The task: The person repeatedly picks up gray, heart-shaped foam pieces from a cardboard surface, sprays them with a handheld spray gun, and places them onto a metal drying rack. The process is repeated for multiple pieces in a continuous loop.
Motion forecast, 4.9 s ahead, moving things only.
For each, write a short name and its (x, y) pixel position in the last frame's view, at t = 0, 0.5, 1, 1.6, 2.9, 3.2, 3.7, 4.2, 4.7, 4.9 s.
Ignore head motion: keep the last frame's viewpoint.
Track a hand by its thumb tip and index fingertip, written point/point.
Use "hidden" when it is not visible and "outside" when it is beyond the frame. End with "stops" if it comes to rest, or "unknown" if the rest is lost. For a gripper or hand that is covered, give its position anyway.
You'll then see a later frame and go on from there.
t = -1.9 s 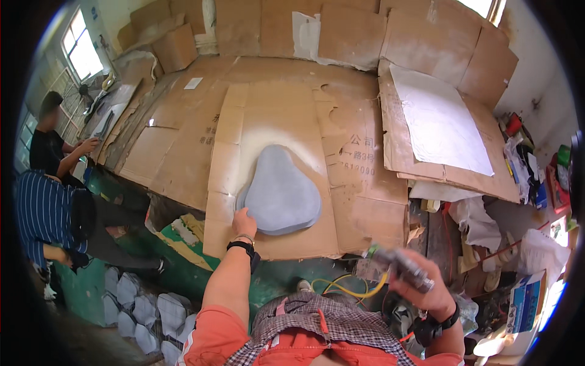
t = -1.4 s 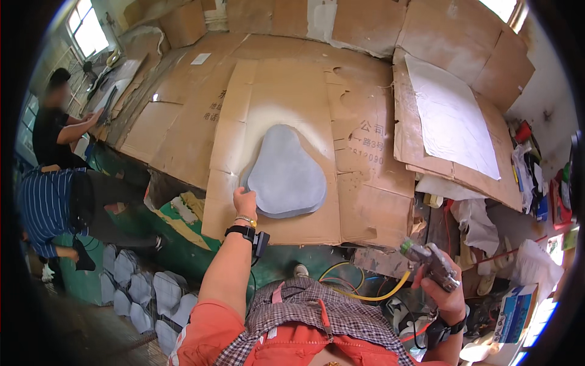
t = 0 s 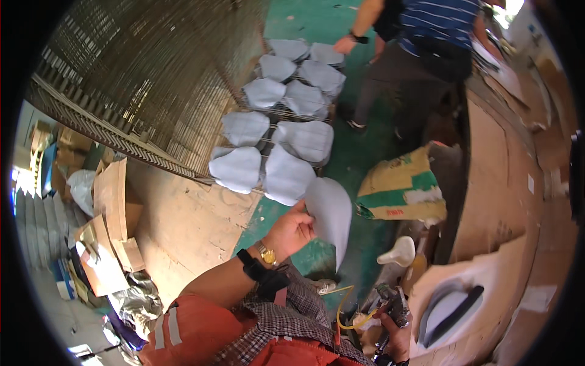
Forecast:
metal spray gun with green nozzle: (393, 305) (349, 230) (375, 266) outside outside outside outside stops
gray heart-shaped foam piece: (330, 214) (244, 115) (246, 128) stops
left hand: (311, 219)/(319, 196) (235, 126)/(232, 121) (278, 172)/(278, 170) (357, 210)/(354, 209) (383, 216)/(384, 209) (378, 227)/(381, 222) (376, 235)/(380, 229) (414, 246)/(417, 241) (434, 277)/(437, 274) (435, 286)/(440, 281)
right hand: (381, 316)/(386, 305) (338, 237)/(344, 230) (360, 274)/(368, 263) outside outside outside outside stops

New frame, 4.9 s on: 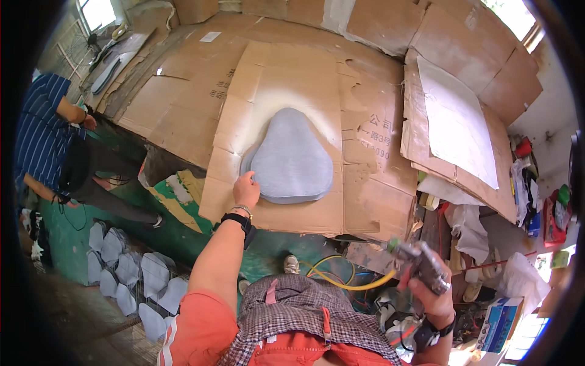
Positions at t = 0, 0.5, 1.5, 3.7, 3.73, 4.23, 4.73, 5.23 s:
metal spray gun with green nozzle: (422, 264) (431, 265) (377, 237) (417, 250) (422, 252) (424, 292) (418, 261) (410, 276)
gray heart-shaped foam piece: (292, 157) (293, 157) (272, 123) (150, 280) stops
left hand: (255, 182)/(252, 174) (258, 179)/(256, 175) (251, 137)/(246, 108) (198, 265)/(199, 262) (197, 262)/(197, 257) (203, 262)/(204, 259) (200, 263)/(198, 255) (193, 219)/(191, 212)
right hand: (409, 284)/(416, 247) (417, 284)/(423, 251) (373, 254)/(370, 231) (403, 269)/(410, 235) (404, 273)/(410, 239) (409, 310)/(417, 272) (406, 277)/(404, 263) (396, 295)/(402, 261)

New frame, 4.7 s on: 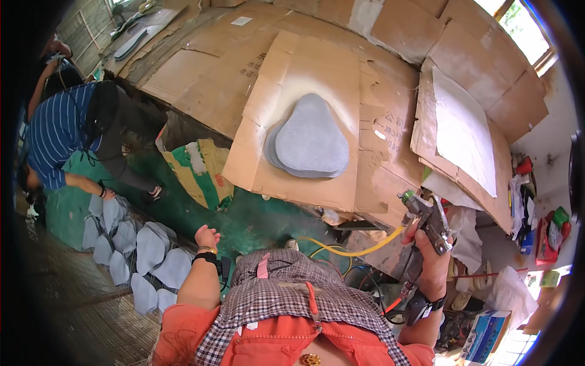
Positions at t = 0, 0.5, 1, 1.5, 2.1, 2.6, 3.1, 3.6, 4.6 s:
metal spray gun with green nozzle: (430, 221) (422, 236) (441, 217) (437, 204) (440, 238) (432, 238) (426, 238) (420, 249) (421, 235)
gray heart-shaped foam piece: (312, 136) (312, 136) (312, 136) (312, 136) (320, 127) (320, 130) (342, 48) (198, 113) (206, 140)
left hand: (207, 232)/(206, 225) (211, 184)/(209, 178) (250, 161)/(250, 157) (273, 158)/(271, 150) (278, 153)/(276, 148) (283, 157)/(281, 146) (298, 52)/(296, 42) (178, 123)/(174, 105) (186, 142)/(180, 123)
right hand: (420, 233)/(417, 224) (411, 251)/(414, 224) (429, 232)/(432, 208) (426, 224)/(429, 200) (431, 252)/(434, 226) (425, 254)/(426, 228) (422, 253)/(422, 226) (412, 265)/(417, 234) (411, 253)/(413, 226)

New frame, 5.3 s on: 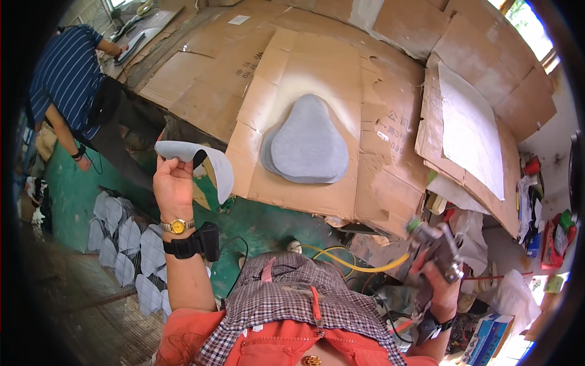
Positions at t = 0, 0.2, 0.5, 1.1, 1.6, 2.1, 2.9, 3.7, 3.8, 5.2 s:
metal spray gun with green nozzle: (439, 248) (439, 246) (438, 258) (417, 290) (251, 277) (209, 277) (391, 262) (301, 232) (292, 234) (278, 247)
gray heart-shaped foam piece: (197, 157) (194, 158) (188, 164) (157, 208) (148, 280) (171, 310) stops
gray heart-shaped foam piece: (309, 140) (309, 140) (309, 140) (309, 140) (309, 140) (309, 140) (308, 144) (159, 227) (156, 235) (175, 271)
left hand: (175, 159)/(168, 138) (172, 163)/(166, 142) (161, 170)/(154, 151) (133, 226)/(123, 213) (141, 290)/(133, 285) (186, 325)/(187, 325) (279, 162)/(277, 158) (169, 247)/(162, 228) (166, 254)/(158, 237) (210, 288)/(205, 289)
right hand: (427, 266)/(433, 235) (428, 265)/(433, 231) (426, 274)/(432, 243) (407, 297)/(407, 285) (254, 293)/(254, 277) (215, 291)/(214, 278) (376, 270)/(378, 255) (302, 245)/(302, 239) (295, 247)/(295, 240) (277, 261)/(277, 246)

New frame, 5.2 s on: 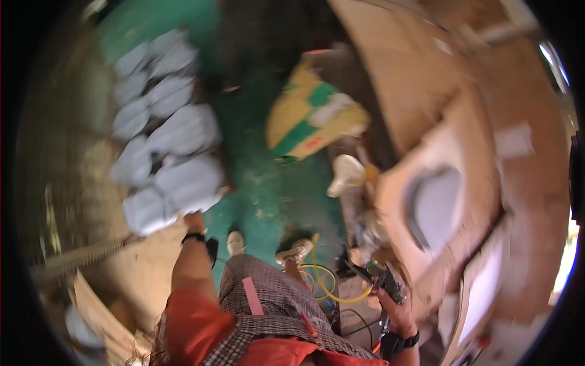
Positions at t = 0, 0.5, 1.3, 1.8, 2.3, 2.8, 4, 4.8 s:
metal spray gun with green nozzle: (386, 280) (460, 337) (474, 329) (465, 333) (459, 340) (459, 341) (466, 333) (454, 353)
gray heart-shaped foam piece: (436, 208) (436, 208) (436, 208) (436, 208) (436, 208) (436, 208) (442, 206) (461, 132)
left hand: (204, 219)/(197, 214) (275, 169)/(273, 171) (294, 185)/(292, 182) (334, 177)/(331, 173) (382, 182)/(379, 176) (398, 184)/(399, 176) (426, 195)/(431, 186) (427, 101)/(431, 81)
right hand: (378, 292)/(381, 277) (457, 343)/(461, 326) (470, 332)/(465, 328) (458, 338)/(465, 323) (453, 344)/(457, 334) (453, 345)/(462, 328) (462, 339)/(464, 324) (447, 362)/(455, 342)

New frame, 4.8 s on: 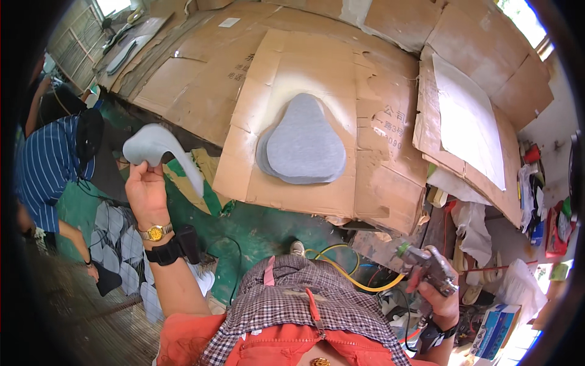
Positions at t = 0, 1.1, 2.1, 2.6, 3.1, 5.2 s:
metal spray gun with green nozzle: (429, 267) (414, 260) (436, 224) (422, 259) (441, 240) (373, 239)
gray heart-shaped foam piece: (163, 148) (182, 163) (185, 166) (181, 167) (154, 184) (144, 283)
left hand: (143, 162)/(139, 147) (158, 170)/(152, 151) (162, 174)/(151, 156) (160, 173)/(149, 157) (143, 198)/(130, 184) (276, 160)/(274, 153)
right hand: (420, 287)/(423, 251) (401, 278)/(406, 244) (423, 242)/(429, 213) (413, 278)/(415, 243) (429, 258)/(434, 237) (362, 253)/(365, 233)

